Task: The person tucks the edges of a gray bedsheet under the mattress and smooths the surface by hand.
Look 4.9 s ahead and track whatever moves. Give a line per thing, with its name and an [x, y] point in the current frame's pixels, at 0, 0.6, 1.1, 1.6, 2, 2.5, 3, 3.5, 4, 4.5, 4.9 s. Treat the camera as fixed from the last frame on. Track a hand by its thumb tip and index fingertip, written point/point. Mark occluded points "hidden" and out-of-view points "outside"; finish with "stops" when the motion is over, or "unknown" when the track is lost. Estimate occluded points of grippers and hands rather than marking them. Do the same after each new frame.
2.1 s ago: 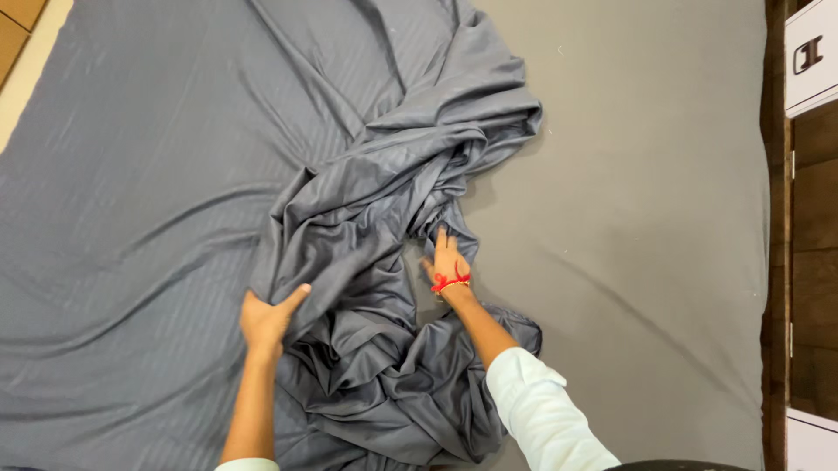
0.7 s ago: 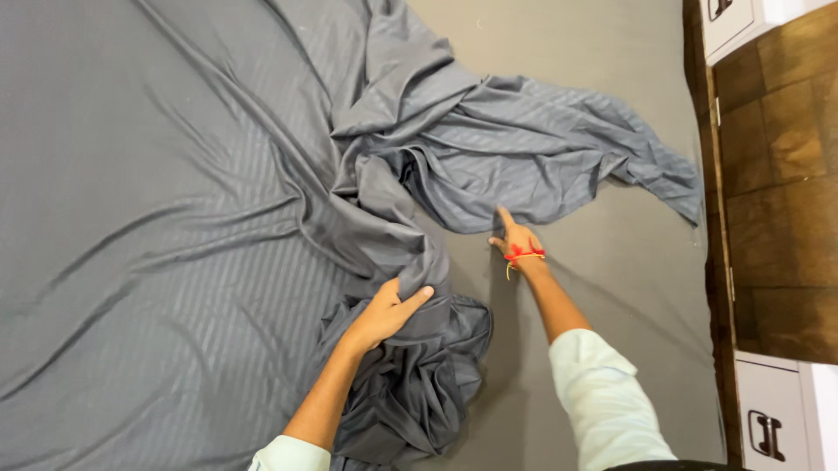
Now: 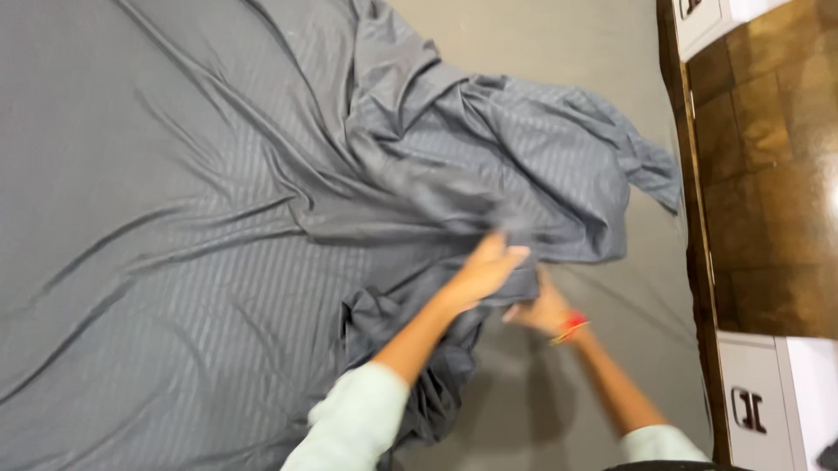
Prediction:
gray striped bedsheet: [288, 209] [271, 206] [233, 207] [90, 235] [74, 244] [49, 257] outside outside outside outside outside
left hand: [521, 252]/[519, 232] [315, 355]/[315, 326] [268, 424]/[272, 410] outside outside outside outside outside outside outside outside
right hand: [525, 291]/[532, 275] [577, 329]/[596, 331] [408, 380]/[456, 371] [287, 448]/[331, 420] outside/[169, 450] [180, 442]/[195, 419] [146, 435]/[171, 432] outside outside outside outside

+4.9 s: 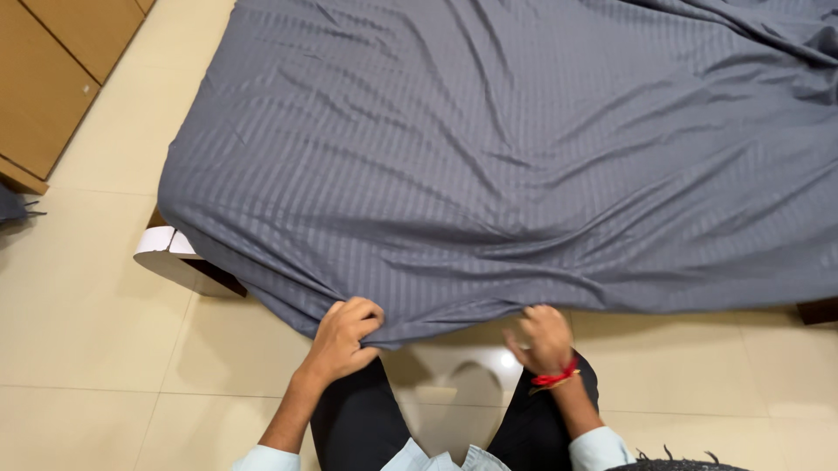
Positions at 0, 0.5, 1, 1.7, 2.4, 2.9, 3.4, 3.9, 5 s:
gray striped bedsheet: [498, 150] [508, 152] [497, 157] [515, 156] [492, 144] [517, 149] [551, 139] [555, 159] [548, 146]
left hand: [375, 346]/[374, 330] [390, 328]/[375, 329] [384, 312]/[386, 305] [280, 255]/[242, 251] [231, 269]/[219, 272] [493, 233]/[508, 198] [547, 228]/[565, 171] [544, 228]/[558, 173] [533, 234]/[545, 174]
right hand: [513, 323]/[524, 314] [598, 315]/[602, 308] [639, 353]/[646, 355] [605, 281]/[622, 284] [582, 281]/[590, 281] [650, 304]/[652, 298] [734, 307]/[719, 302] [759, 326]/[741, 319] [784, 261]/[789, 259]

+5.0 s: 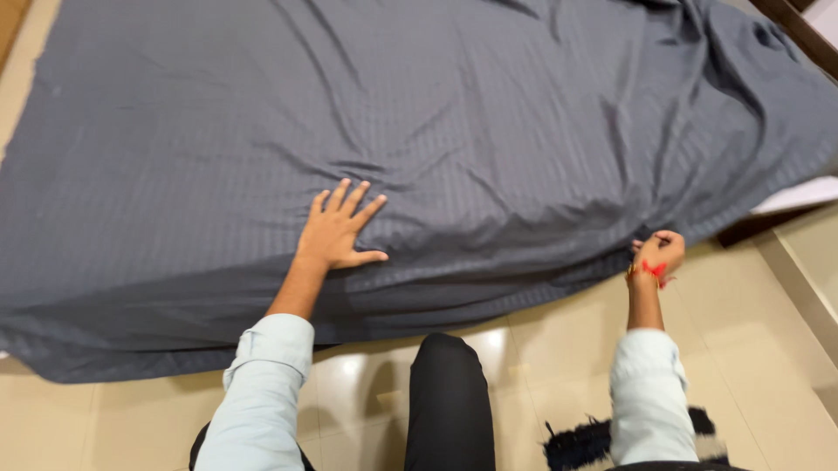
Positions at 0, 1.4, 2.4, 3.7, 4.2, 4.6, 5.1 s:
gray striped bedsheet: [393, 164] [288, 160] [303, 183] [250, 171] [246, 166] [229, 170] [208, 169]
left hand: [387, 259]/[384, 196] [195, 228]/[183, 193] [111, 360]/[65, 365] [98, 343]/[97, 318] [101, 339]/[106, 312] [106, 338]/[108, 324] [77, 340]/outside
right hand: [652, 228]/[655, 225] [339, 196]/[354, 164] [287, 333]/[287, 335] [250, 304]/[236, 294] [223, 334]/[187, 313] [206, 327]/[185, 319] [190, 325]/[164, 310]

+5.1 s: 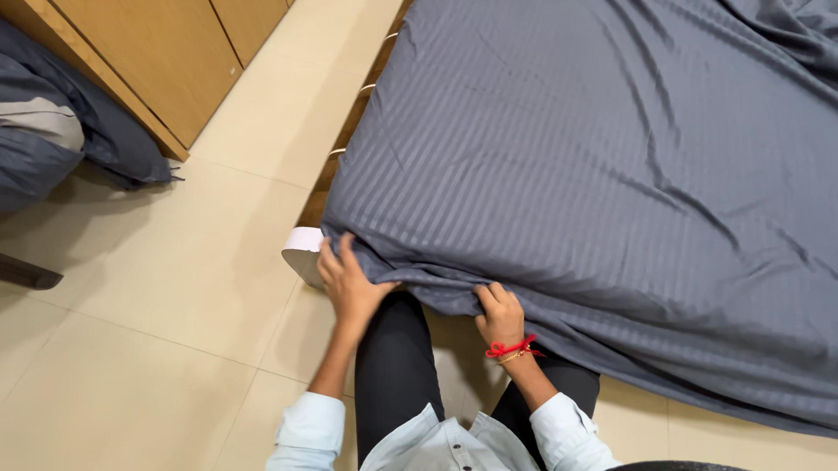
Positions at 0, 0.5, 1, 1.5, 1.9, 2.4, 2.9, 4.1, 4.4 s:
left hand: [400, 279]/[346, 236] [390, 255]/[317, 214] [387, 237]/[312, 173] [379, 244]/[349, 184] [363, 217]/[340, 195] [359, 234]/[328, 198] [328, 222]/[337, 208] [330, 200]/[324, 186] [353, 249]/[345, 193]
right hand: [487, 309]/[478, 288] [446, 327]/[462, 284] [435, 311]/[463, 274] [437, 310]/[456, 286] [415, 303]/[433, 268] [404, 303]/[421, 277] [407, 308]/[436, 269] [423, 306]/[441, 273] [415, 309]/[439, 269]

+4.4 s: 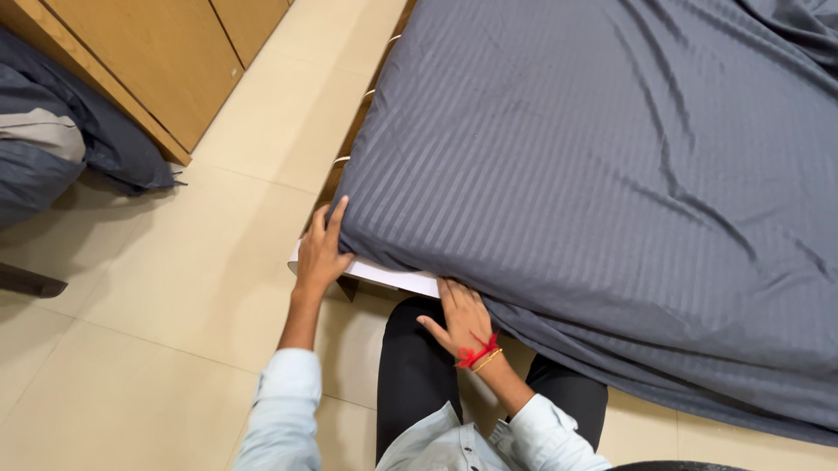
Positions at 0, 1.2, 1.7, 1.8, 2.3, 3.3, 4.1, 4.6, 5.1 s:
gray striped bedsheet: [609, 190] [615, 190] [647, 210] [651, 211] [666, 212] [691, 212] [688, 213] [681, 213] [689, 208]
left hand: [354, 258]/[343, 201] [353, 258]/[350, 235] [495, 274]/[533, 252] [495, 281]/[537, 254] [504, 292]/[540, 263] [490, 273]/[532, 270] [493, 275]/[532, 264] [498, 336]/[523, 318] [529, 293]/[529, 290]
right hand: [418, 319]/[442, 277] [443, 329]/[449, 305] [550, 335]/[552, 331] [558, 329]/[561, 332] [548, 354]/[565, 329] [578, 339]/[592, 315] [628, 339]/[633, 323] [578, 354]/[583, 334] [584, 332]/[600, 317]

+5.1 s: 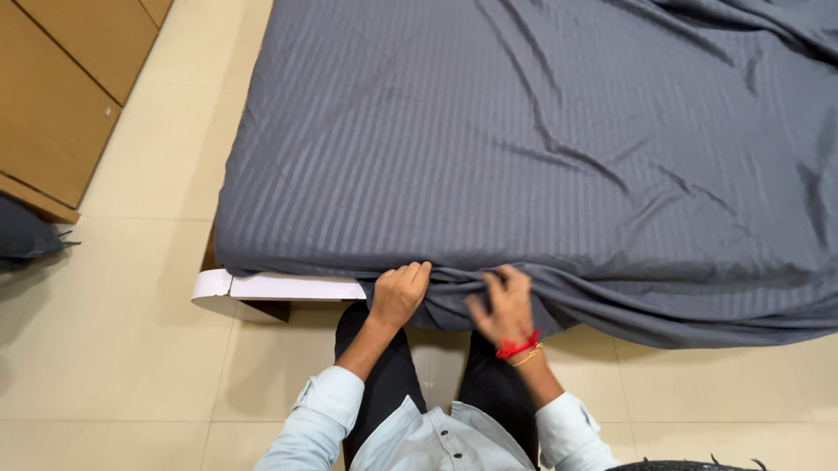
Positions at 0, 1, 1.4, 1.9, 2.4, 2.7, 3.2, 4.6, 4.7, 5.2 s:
gray striped bedsheet: [537, 157] [534, 153] [537, 160] [534, 155] [527, 156] [519, 159] [488, 145] [472, 147] [470, 148] [476, 150]
left hand: [425, 270]/[424, 267] [431, 279]/[429, 272] [407, 258]/[426, 245] [413, 253]/[421, 245] [409, 258]/[418, 250] [404, 258]/[412, 248] [260, 272]/[220, 241] [217, 262]/[218, 250] [216, 253]/[195, 229] [243, 216]/[236, 218]
right hand: [479, 293]/[488, 275] [449, 310]/[461, 278] [446, 308]/[464, 277] [441, 292]/[462, 276] [387, 302]/[407, 271] [364, 340]/[389, 291] [356, 318]/[371, 266] [351, 315]/[355, 275] stops

